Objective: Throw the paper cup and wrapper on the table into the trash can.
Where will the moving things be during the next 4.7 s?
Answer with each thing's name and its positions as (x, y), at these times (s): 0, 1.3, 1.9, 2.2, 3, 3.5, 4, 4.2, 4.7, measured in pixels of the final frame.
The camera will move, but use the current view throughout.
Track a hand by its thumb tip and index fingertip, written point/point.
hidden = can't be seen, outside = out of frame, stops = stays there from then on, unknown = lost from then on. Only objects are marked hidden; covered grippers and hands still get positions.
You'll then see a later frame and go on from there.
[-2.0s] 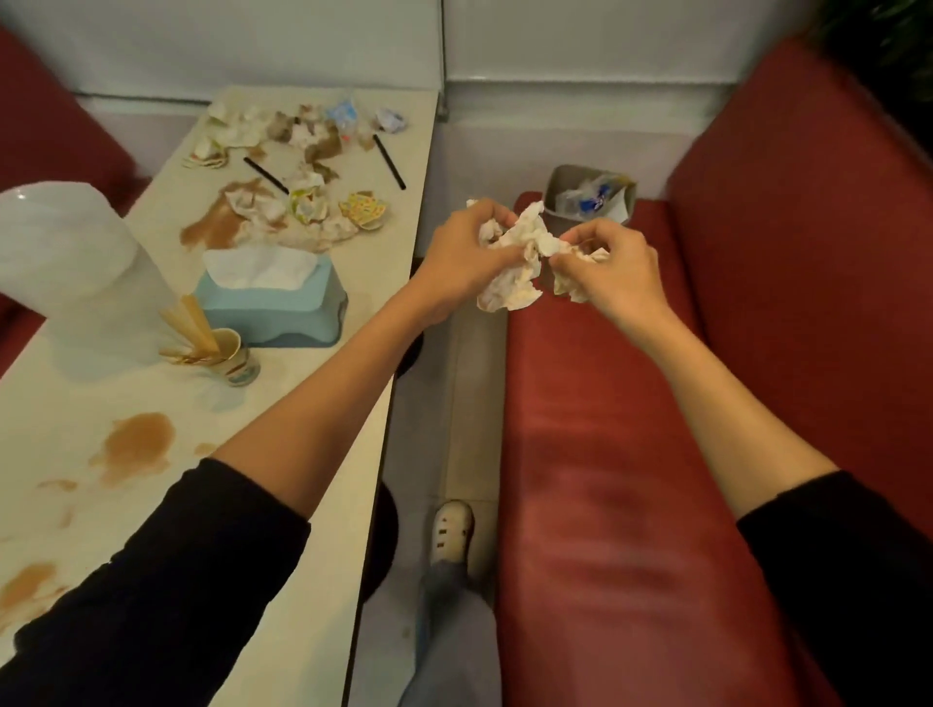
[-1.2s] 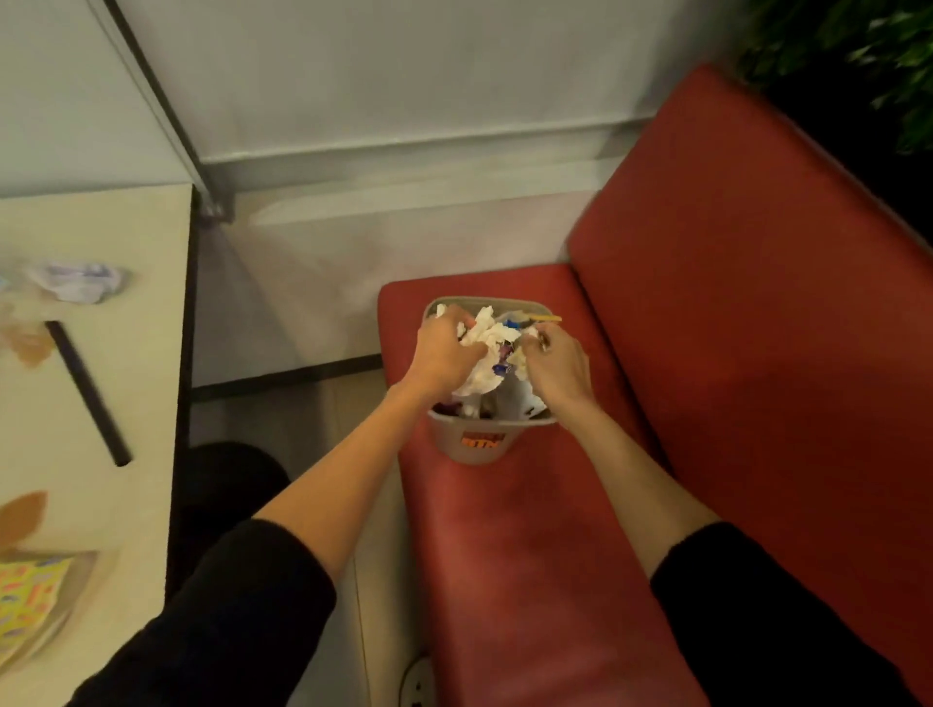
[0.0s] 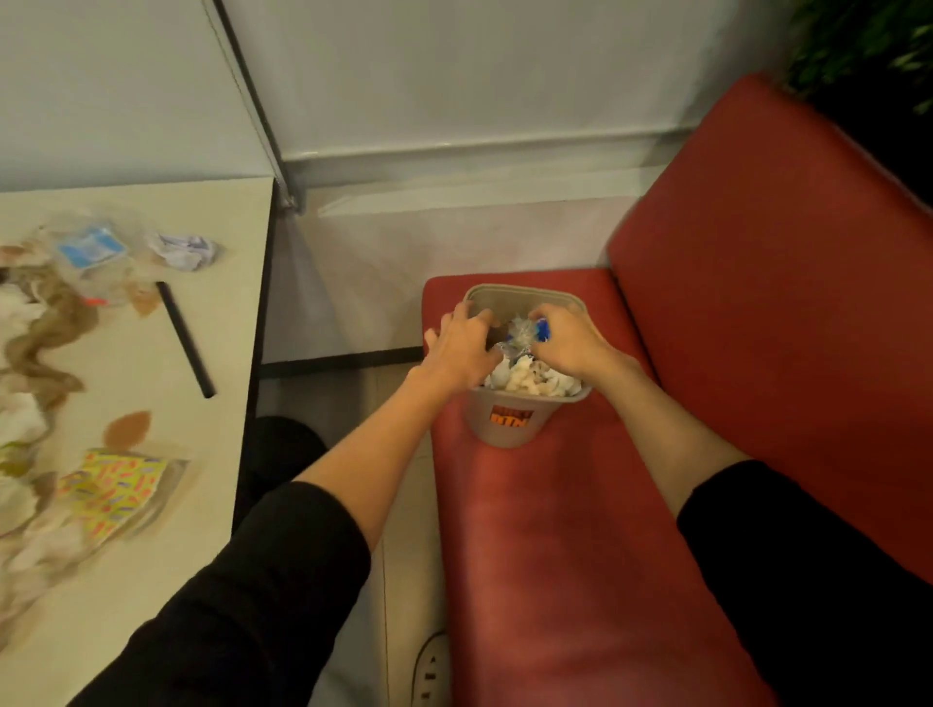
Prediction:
crushed white and green paper cup: outside outside outside outside outside outside (263, 303) (391, 279) (498, 317)
flattened yellow patterned paper cup: (120, 491) (120, 491) (120, 491) (120, 491) (110, 495) (133, 448) (349, 300) (474, 286) (540, 345)
left hand: (498, 347)/(493, 318) outside outside outside outside outside (232, 303)/(228, 293) (370, 272)/(354, 252) (506, 332)/(504, 305)
right hand: (535, 349)/(527, 320) outside outside outside (84, 485)/(76, 443) (125, 422)/(116, 395) (345, 278)/(344, 256) (476, 268)/(478, 247) (546, 334)/(551, 304)

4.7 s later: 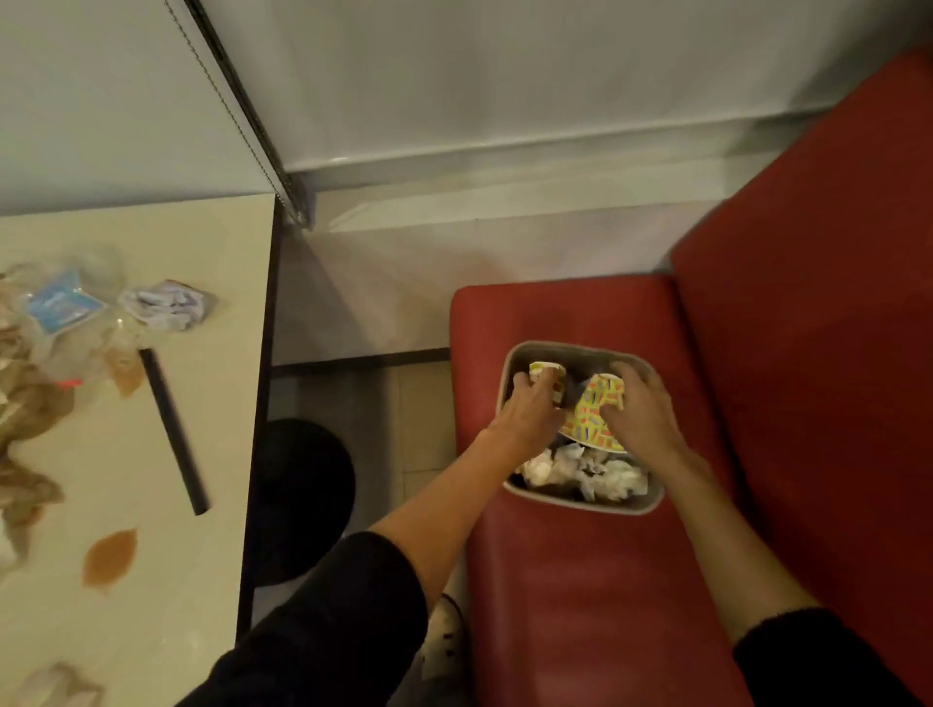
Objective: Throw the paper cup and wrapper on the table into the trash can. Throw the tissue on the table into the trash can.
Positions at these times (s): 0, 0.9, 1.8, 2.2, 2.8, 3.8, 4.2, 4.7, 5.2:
crushed white and green paper cup: (547, 379) (527, 390) (542, 407) stops
flattened yellow patterned paper cup: (596, 413) (584, 432) stops
left hand: (559, 412)/(556, 371) (564, 411)/(569, 395) outside outside outside outside outside outside outside
right hand: (607, 413)/(614, 369) (592, 408)/(589, 384) (67, 483)/(64, 463) outside outside outside outside outside outside

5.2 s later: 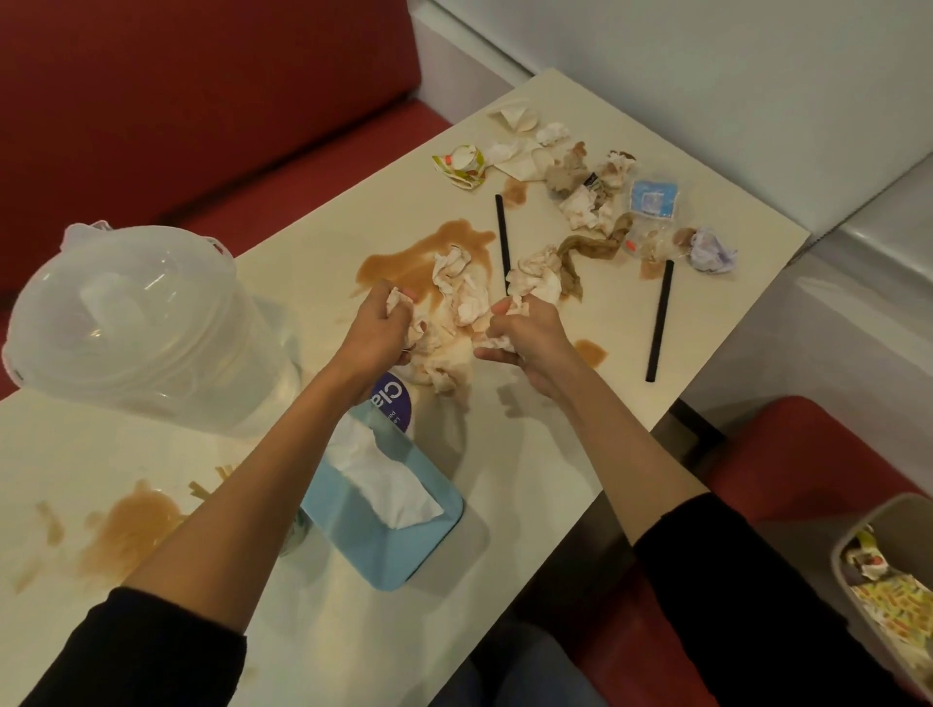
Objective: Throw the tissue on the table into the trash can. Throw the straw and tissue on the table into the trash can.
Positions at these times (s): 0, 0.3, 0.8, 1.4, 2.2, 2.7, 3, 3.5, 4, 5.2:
stained crumpled tissue: (407, 318) (522, 310) (851, 351) outside (913, 551) outside hidden hidden hidden hidden
crumpled white tissue wad: (506, 327) (606, 334) outside outside outside outside hidden hidden hidden hidden
black straw: (660, 321) (660, 321) (660, 321) (660, 321) (660, 321) (660, 321) (660, 321) (660, 321) (663, 322) (573, 304)
left hand: (405, 297)/(418, 299) (534, 291)/(542, 288) (894, 347)/(873, 315) outside (903, 558)/(922, 542) outside (871, 324)/(875, 311) (640, 293)/(634, 282) (568, 288)/(569, 281) (547, 293)/(537, 280)
right hand: (490, 335)/(495, 312) (582, 336)/(590, 317) (918, 411)/(930, 398) outside outside outside (908, 369)/(902, 360) (676, 302)/(676, 307) (665, 313)/(682, 299) (567, 298)/(577, 294)

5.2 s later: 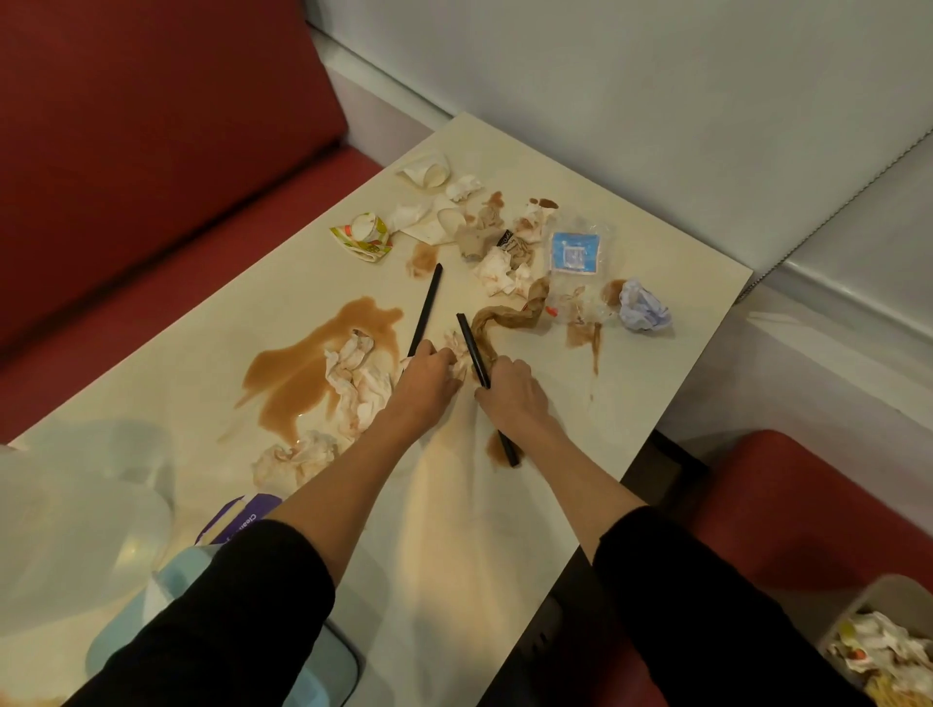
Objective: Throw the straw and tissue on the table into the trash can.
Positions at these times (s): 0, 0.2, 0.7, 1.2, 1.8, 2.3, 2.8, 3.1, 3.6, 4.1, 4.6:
black straw: (424, 312) (421, 308) (415, 331) (428, 312) (611, 279) outside outside outside (903, 642) outside outside
black straw: (488, 389) (493, 366) (467, 333) (472, 344) (636, 333) outside outside outside outside outside outside
crumpled white napkin: (453, 354) (454, 350) (429, 354) (431, 351) (588, 328) outside outside outside (885, 640) outside outside
left hand: (458, 379)/(448, 362) (449, 357)/(436, 349) (412, 336)/(393, 321) (422, 328)/(408, 334) (603, 316)/(582, 327) outside outside (923, 662)/(904, 639) (843, 641)/(863, 615) (915, 657)/(901, 633) outside
right hand: (480, 384)/(494, 375) (477, 357)/(492, 368) (456, 338)/(463, 329) (464, 346)/(471, 336) (623, 349)/(617, 327) outside outside outside (910, 654)/(904, 638) outside outside

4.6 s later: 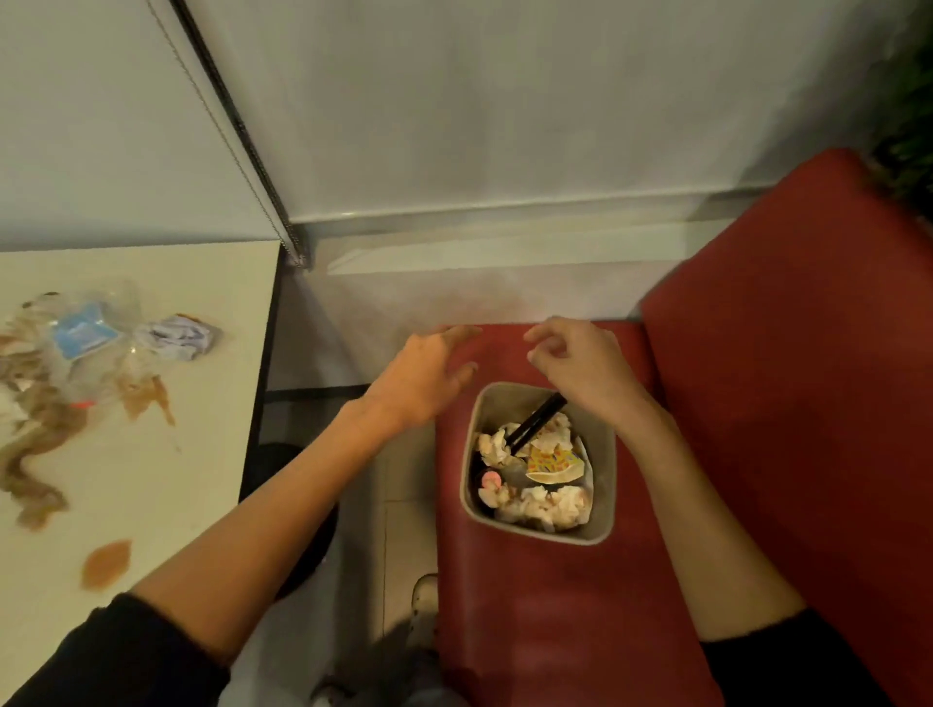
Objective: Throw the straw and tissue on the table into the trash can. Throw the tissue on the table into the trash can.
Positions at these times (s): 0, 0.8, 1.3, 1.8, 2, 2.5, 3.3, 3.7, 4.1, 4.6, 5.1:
twisted brown-soaked tissue: (32, 455) (32, 455) outside (7, 470) outside outside outside outside outside outside (115, 429)
long stained white tissue: outside outside outside outside outside outside outside outside outside outside (121, 391)
left hand: (470, 365)/(477, 325) outside outside outside outside outside outside outside outside outside (134, 420)/(138, 400)
right hand: (530, 353)/(521, 342) (81, 557)/(81, 556) outside (0, 479)/(9, 473) outside outside outside outside outside outside (186, 372)/(174, 349)

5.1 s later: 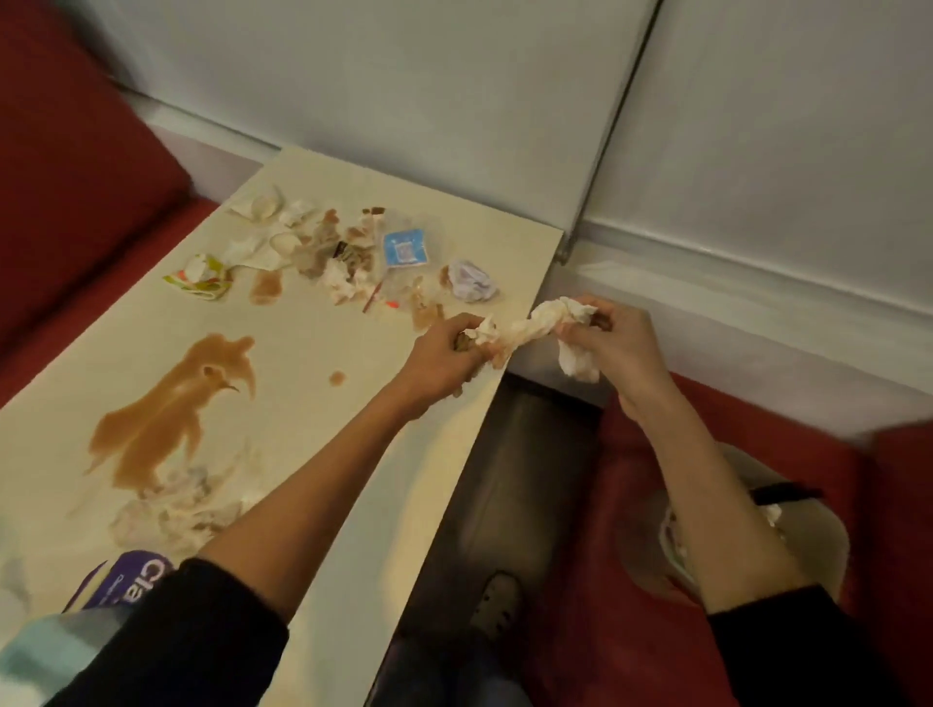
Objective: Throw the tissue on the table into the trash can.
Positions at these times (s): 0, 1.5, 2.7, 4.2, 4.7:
long stained white tissue: (557, 327) (786, 538) (734, 541) stops
damp stained tissue: (178, 513) (178, 513) (178, 513) (146, 449) (278, 379)
left hand: (494, 343)/(496, 328) (753, 531)/(744, 514) (279, 433)/(277, 413) (123, 448)/(119, 420) (249, 382)/(251, 362)
right hand: (556, 325)/(556, 303) (801, 555)/(781, 534) (353, 406)/(338, 397) (227, 457)/(188, 435) (332, 409)/(320, 403)

